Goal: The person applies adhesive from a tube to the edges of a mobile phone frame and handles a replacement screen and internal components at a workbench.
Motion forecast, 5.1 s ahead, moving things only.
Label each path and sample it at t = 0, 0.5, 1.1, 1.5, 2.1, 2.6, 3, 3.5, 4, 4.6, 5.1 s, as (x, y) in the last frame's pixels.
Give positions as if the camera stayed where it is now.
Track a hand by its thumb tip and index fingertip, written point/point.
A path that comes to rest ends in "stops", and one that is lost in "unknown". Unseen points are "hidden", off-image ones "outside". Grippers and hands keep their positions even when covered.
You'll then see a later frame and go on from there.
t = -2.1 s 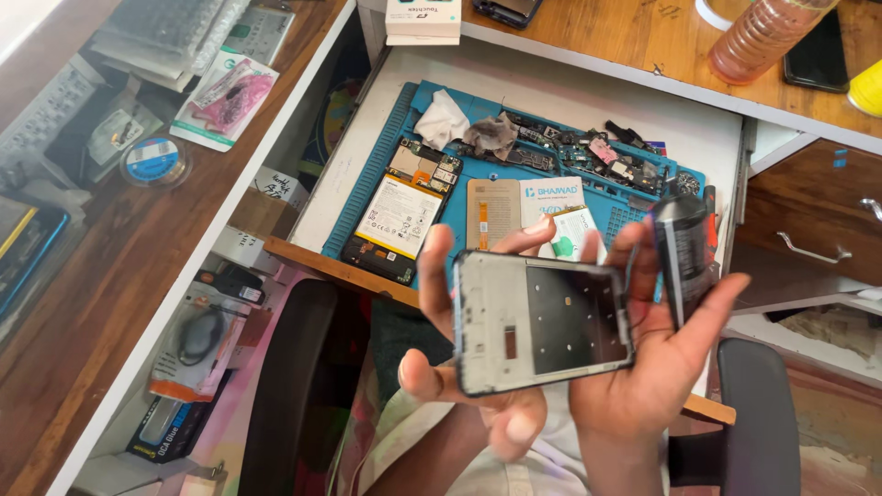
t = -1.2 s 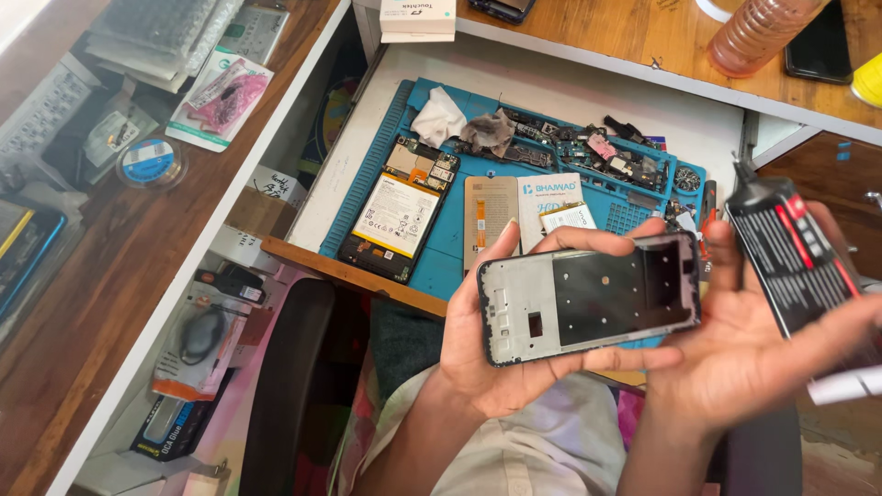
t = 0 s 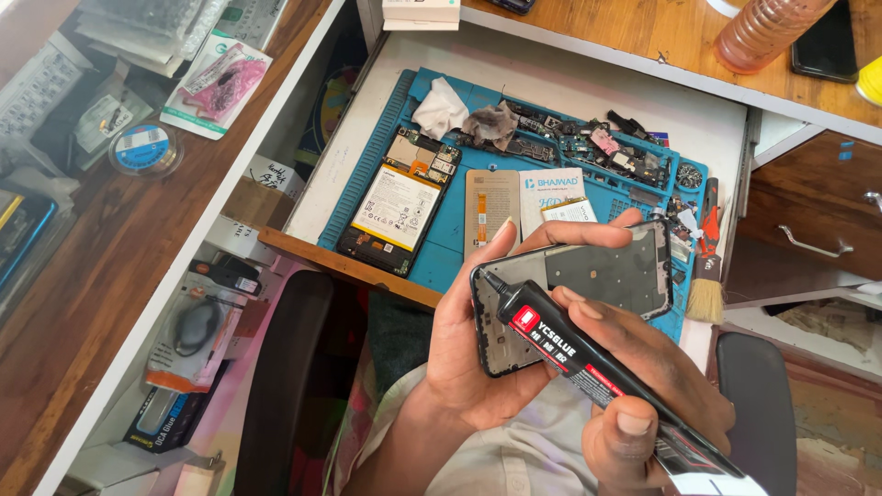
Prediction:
phone frame: (571, 296) (567, 295) (568, 294) (564, 291) (559, 287) (553, 284) stops
left hand: (501, 219)/(612, 235) (498, 219)/(609, 234) (498, 218)/(608, 235) (495, 221)/(600, 233) (487, 222)/(594, 225) (479, 219)/(589, 212) (479, 222)/(588, 213) (475, 223)/(584, 214) stops
right hand: (637, 404)/(593, 307) (638, 412)/(596, 311) (640, 408)/(599, 306) (641, 405)/(601, 307) (644, 404)/(601, 307) (636, 405)/(592, 311) (639, 407)/(590, 310) (646, 404)/(593, 302) (647, 408)/(593, 305) (655, 403)/(595, 304) (656, 406)/(594, 303)

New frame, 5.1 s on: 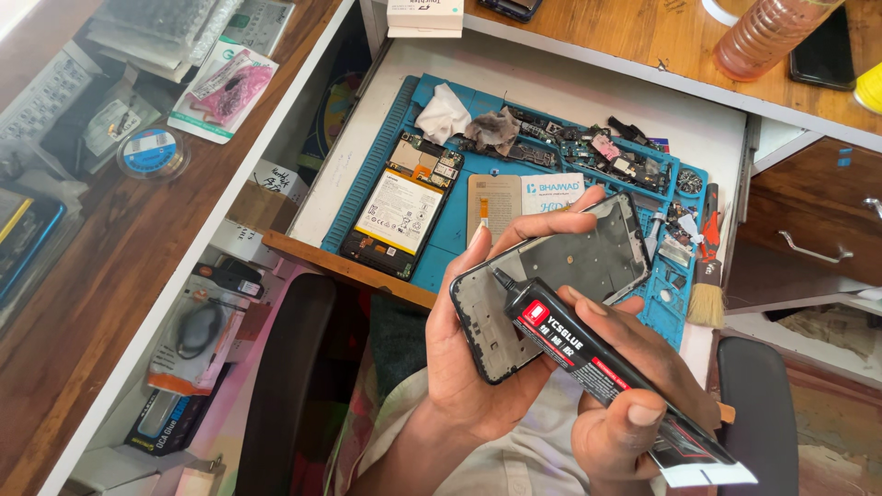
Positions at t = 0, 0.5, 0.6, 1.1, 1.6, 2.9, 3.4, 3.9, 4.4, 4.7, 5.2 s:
black and red glue tube: (619, 383) (623, 379) (621, 383) (623, 382) (625, 383) (632, 378) (636, 378) stops
left hand: (473, 227)/(581, 221) (474, 228)/(579, 223) (473, 228)/(579, 222) (473, 230)/(579, 220) (473, 230)/(581, 218) (471, 232)/(577, 216) (470, 233)/(575, 216) (470, 234)/(574, 214) (466, 235)/(572, 195) stops
right hand: (655, 406)/(594, 306) (657, 403)/(602, 308) (656, 403)/(596, 306) (661, 406)/(597, 306) (665, 402)/(599, 303) (667, 394)/(618, 307) (668, 394)/(619, 308) (669, 391)/(619, 310) stops

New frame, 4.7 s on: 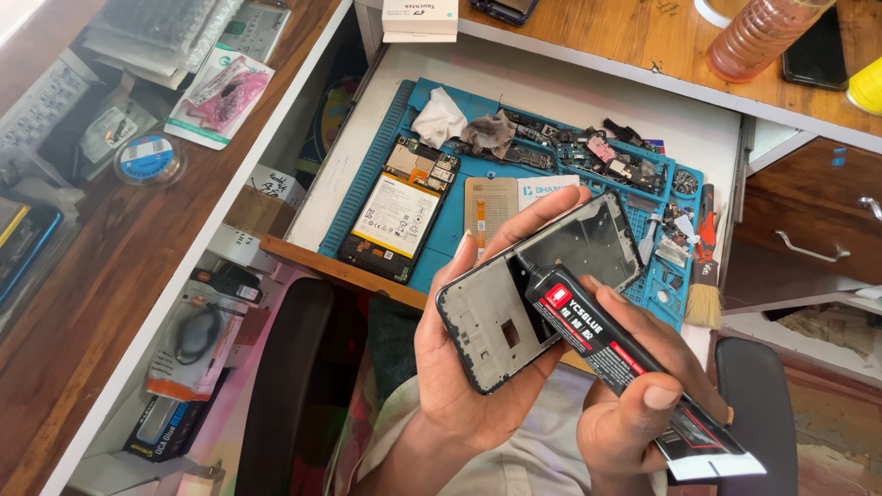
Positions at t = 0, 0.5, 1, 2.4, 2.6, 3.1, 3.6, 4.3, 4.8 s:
black and red glue tube: (634, 369) (633, 371) (637, 372) (633, 373) (642, 364) (646, 362) (647, 364) (646, 365) (653, 360)
right hand: (665, 382)/(615, 306) (667, 385)/(617, 305) (670, 383)/(621, 303) (669, 383)/(620, 304) (677, 376)/(624, 300) (679, 375)/(627, 299) (683, 376)/(629, 300) stops

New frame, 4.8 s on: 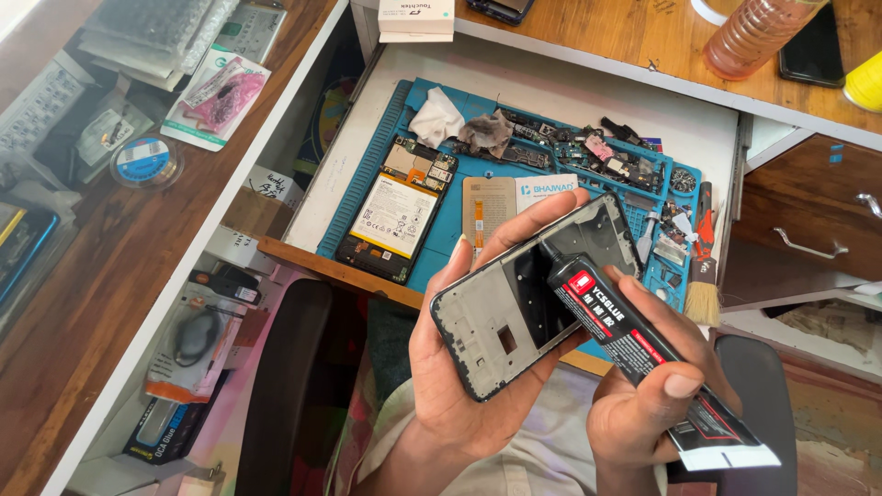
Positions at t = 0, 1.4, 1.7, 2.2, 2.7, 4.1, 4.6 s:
black and red glue tube: (652, 358) (657, 357) (653, 357) (654, 357) (652, 359) (661, 350) (666, 346)
right hand: (687, 373)/(631, 294) (692, 375)/(636, 297) (690, 375)/(636, 294) (691, 373)/(638, 295) (691, 372)/(639, 292) (697, 366)/(645, 289) (703, 363)/(647, 287)

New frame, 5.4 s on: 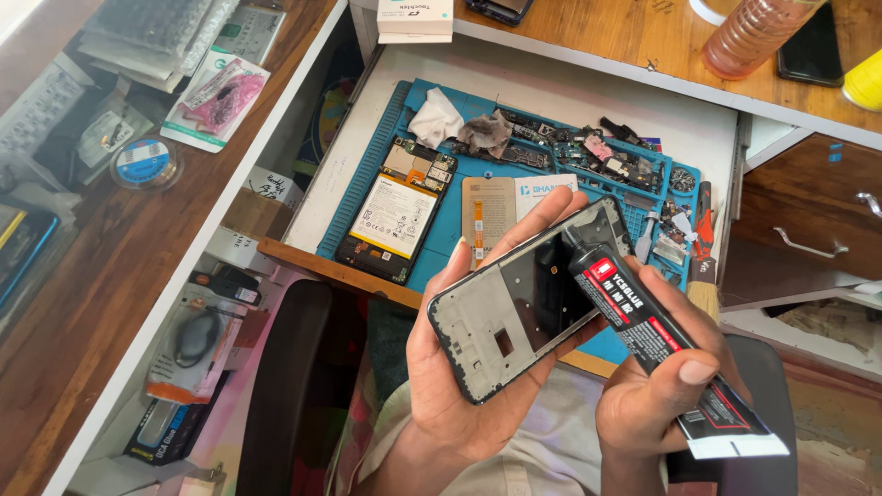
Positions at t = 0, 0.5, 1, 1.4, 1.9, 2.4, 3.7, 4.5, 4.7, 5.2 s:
black and red glue tube: (667, 344) (669, 339) (677, 341) (680, 338) (677, 339) (687, 336) (686, 333) (689, 334) stops
right hand: (704, 357)/(649, 285) (707, 353)/(651, 282) (714, 348)/(659, 281) (715, 349)/(660, 282) (717, 350)/(660, 281) (723, 348)/(670, 280) (725, 344)/(670, 278) (729, 344)/(677, 279) stops

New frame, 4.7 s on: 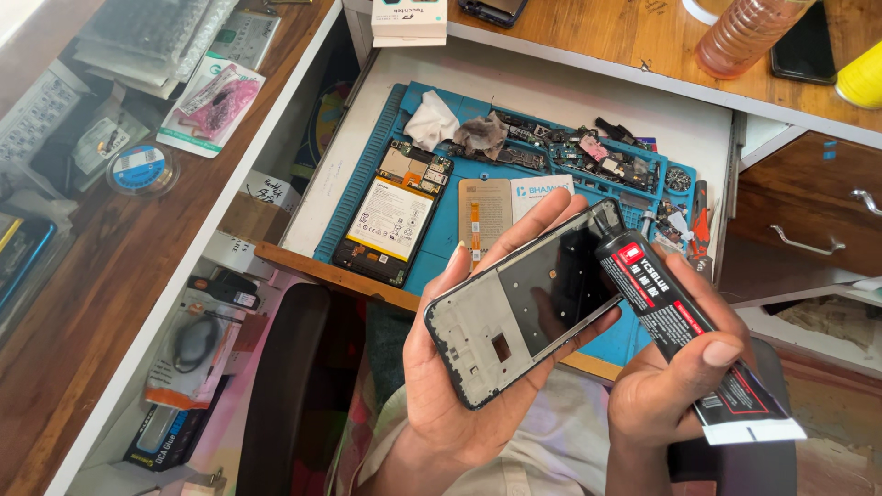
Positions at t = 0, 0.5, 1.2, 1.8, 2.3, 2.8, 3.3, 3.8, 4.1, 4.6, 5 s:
phone frame: (531, 303) (534, 304) (534, 306) (535, 306) (537, 306) (544, 311) (502, 348) (493, 352) stops
black and red glue tube: (689, 331) (689, 335) (694, 330) (698, 328) (699, 330) (732, 290) (687, 304) (706, 348) (688, 349) (678, 350) (670, 356)
right hand: (723, 343)/(677, 279) (726, 347)/(675, 279) (728, 344)/(677, 279) (735, 341)/(682, 275) (739, 338)/(684, 277) (815, 318)/(730, 256) (781, 322)/(685, 270) (762, 370)/(689, 303) (737, 369)/(664, 293) (720, 368)/(653, 290) (710, 372)/(654, 293)

